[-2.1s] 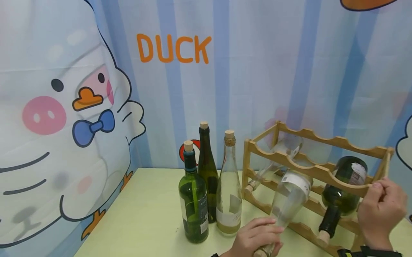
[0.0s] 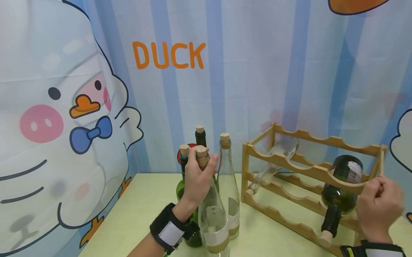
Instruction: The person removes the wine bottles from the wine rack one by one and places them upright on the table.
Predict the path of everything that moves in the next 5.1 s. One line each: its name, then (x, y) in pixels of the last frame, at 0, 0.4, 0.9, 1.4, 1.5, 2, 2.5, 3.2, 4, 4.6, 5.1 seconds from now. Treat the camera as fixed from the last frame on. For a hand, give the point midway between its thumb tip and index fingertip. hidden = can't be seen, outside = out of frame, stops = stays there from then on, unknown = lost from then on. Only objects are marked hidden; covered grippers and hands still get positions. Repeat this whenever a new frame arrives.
clear glass wine bottle with cork: (275, 164) (275, 164) (275, 164) (275, 164) (275, 164) (275, 164) (275, 164) (275, 164) (276, 164) (271, 176) (266, 182)
left hand: (212, 151) (213, 152) (217, 152) (217, 151) (215, 149) (258, 195) (258, 194) (260, 179) (260, 179) (256, 184) (254, 192)
right hand: (363, 178) (375, 174) (377, 172) stops

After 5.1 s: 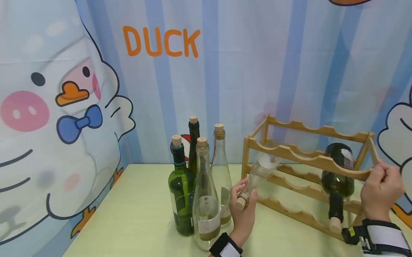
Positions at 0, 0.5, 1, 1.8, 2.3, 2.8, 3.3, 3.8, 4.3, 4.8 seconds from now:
clear glass wine bottle with cork: (259, 173) (254, 174) (244, 166) (247, 190) (237, 194) (238, 198) stops
left hand: (247, 183) (240, 180) (225, 159) (247, 133) (244, 140) (248, 144) (250, 146) (250, 146) (243, 149) (309, 185)

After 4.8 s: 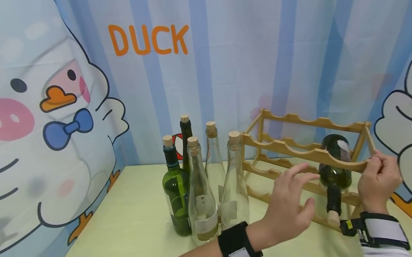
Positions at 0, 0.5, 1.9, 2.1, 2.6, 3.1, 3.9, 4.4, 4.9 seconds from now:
dark green wine bottle with cork: (335, 173) (335, 173) (334, 175) (335, 177) (336, 186) (335, 197) (318, 201) (250, 222) (215, 217)
left hand: (304, 181) (318, 192) (324, 195) (325, 194) (329, 203) (336, 222) (305, 198) (240, 188) (218, 173)

